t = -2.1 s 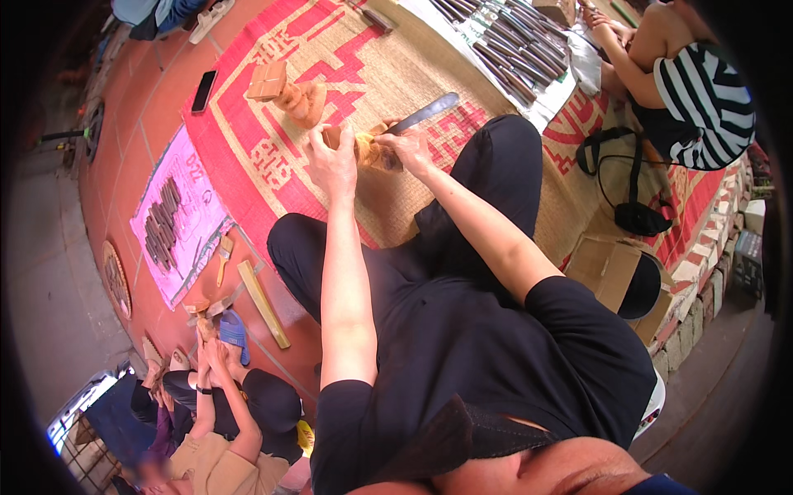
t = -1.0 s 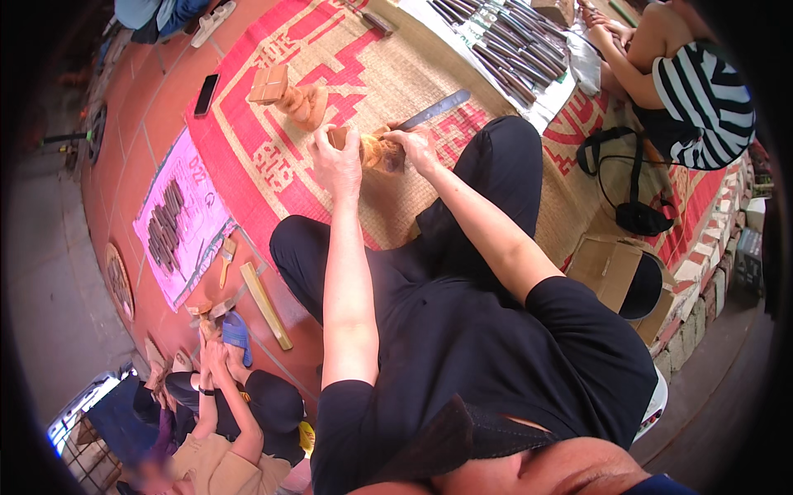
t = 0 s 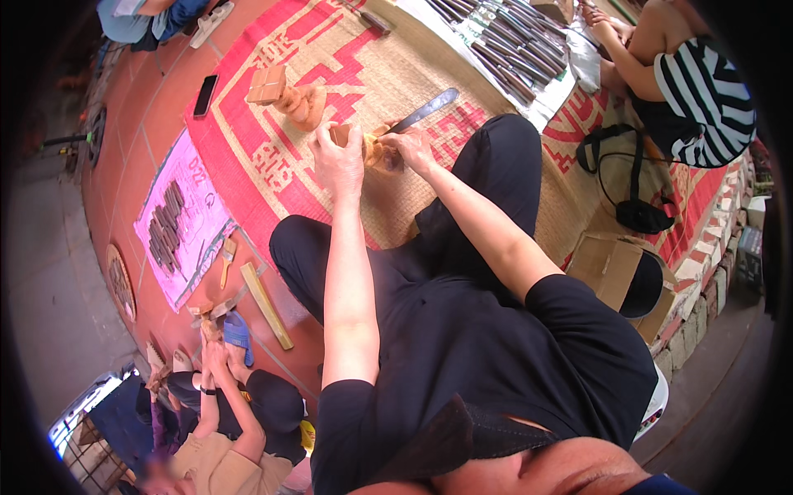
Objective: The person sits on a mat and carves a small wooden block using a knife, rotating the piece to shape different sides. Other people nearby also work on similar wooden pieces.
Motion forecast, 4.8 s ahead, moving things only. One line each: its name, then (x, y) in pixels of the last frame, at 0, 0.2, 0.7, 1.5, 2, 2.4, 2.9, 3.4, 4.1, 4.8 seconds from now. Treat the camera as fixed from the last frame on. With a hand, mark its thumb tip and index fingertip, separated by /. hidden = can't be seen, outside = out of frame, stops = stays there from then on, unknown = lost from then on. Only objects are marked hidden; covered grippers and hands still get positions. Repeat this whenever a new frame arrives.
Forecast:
long flat steel carving knife: (420, 114) (426, 111) (418, 117) (421, 116) (420, 116) (415, 120) (439, 121) (431, 116) (408, 101) (415, 106)
right hand: (384, 136)/(385, 128) (387, 133)/(387, 127) (384, 138)/(383, 131) (383, 138)/(383, 133) (384, 144)/(384, 133) (382, 144)/(383, 128) (404, 134)/(407, 128) (402, 139)/(399, 135) (388, 140)/(390, 137) (396, 143)/(395, 140)

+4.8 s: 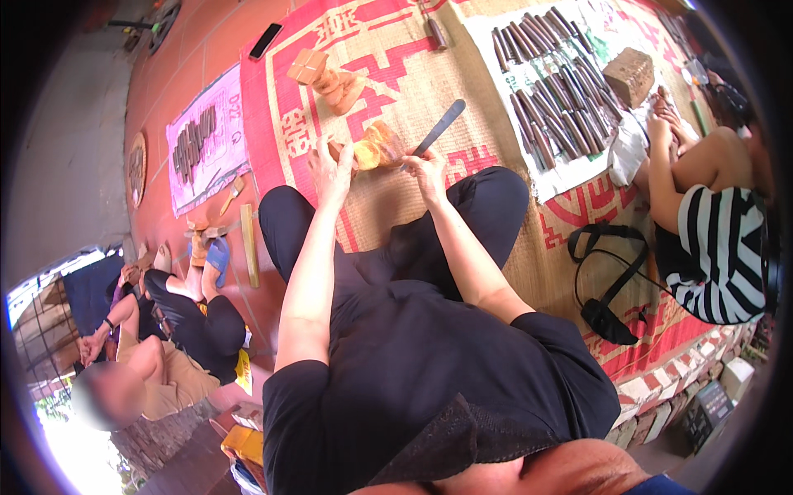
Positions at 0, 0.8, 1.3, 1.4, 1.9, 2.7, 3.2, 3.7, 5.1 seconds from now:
small carved wooden figurine: (367, 152) (368, 150) (358, 174) (359, 174) (361, 172) (368, 168) stops
long flat steel carving knife: (437, 130) (457, 154) (454, 155) (454, 154) (420, 142) (440, 146) (428, 146) (429, 142) (432, 136)
left hand: (352, 145)/(327, 136) (364, 173)/(349, 129) (358, 194)/(331, 156) (358, 196)/(331, 159) (362, 190)/(340, 159) (368, 186)/(352, 150) (364, 187)/(349, 152) stops
right hand: (405, 157)/(407, 154) (424, 169)/(425, 163) (419, 173)/(422, 168) (417, 169)/(420, 165) (386, 163)/(390, 160) (401, 158)/(405, 155) (392, 161)/(393, 163) (394, 162)/(397, 161) (391, 156)/(395, 152)

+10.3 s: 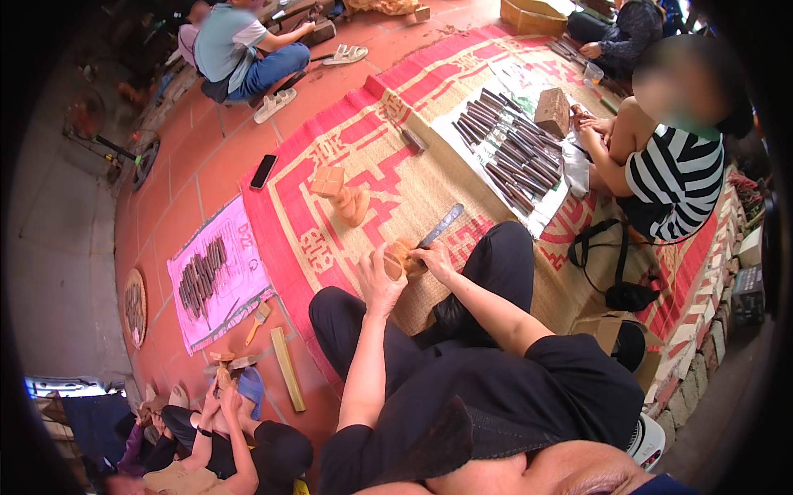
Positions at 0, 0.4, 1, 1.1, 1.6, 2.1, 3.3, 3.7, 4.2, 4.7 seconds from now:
long flat steel carving knife: (437, 230) (437, 229) (444, 224) (438, 227) (434, 226) (438, 216) (435, 215) stops

